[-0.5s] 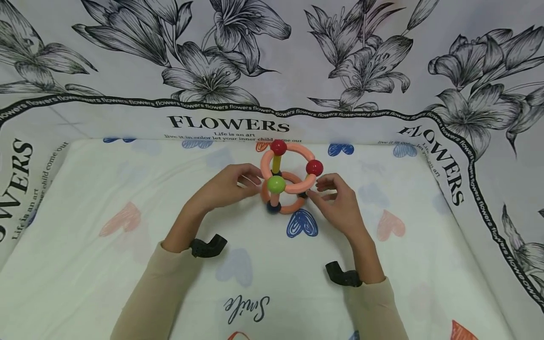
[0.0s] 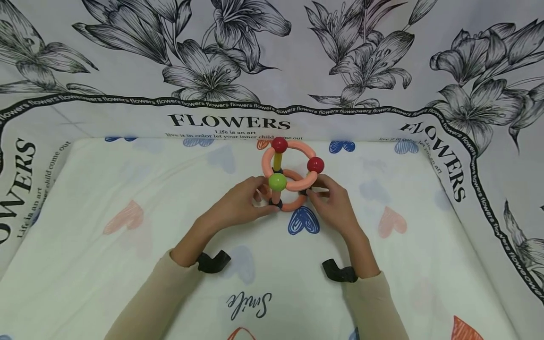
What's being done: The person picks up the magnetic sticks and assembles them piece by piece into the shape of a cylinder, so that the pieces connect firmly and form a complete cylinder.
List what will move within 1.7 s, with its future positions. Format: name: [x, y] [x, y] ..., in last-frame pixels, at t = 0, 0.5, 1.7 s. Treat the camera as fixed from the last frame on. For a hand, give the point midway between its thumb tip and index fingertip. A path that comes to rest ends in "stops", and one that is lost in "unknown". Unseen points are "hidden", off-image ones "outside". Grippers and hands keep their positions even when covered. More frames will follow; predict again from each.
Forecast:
magnetic stick and ball cylinder: [289, 174] [286, 175] [273, 174]
left hand: [270, 202] [264, 202] [250, 202]
right hand: [302, 184] [297, 186] [283, 193]

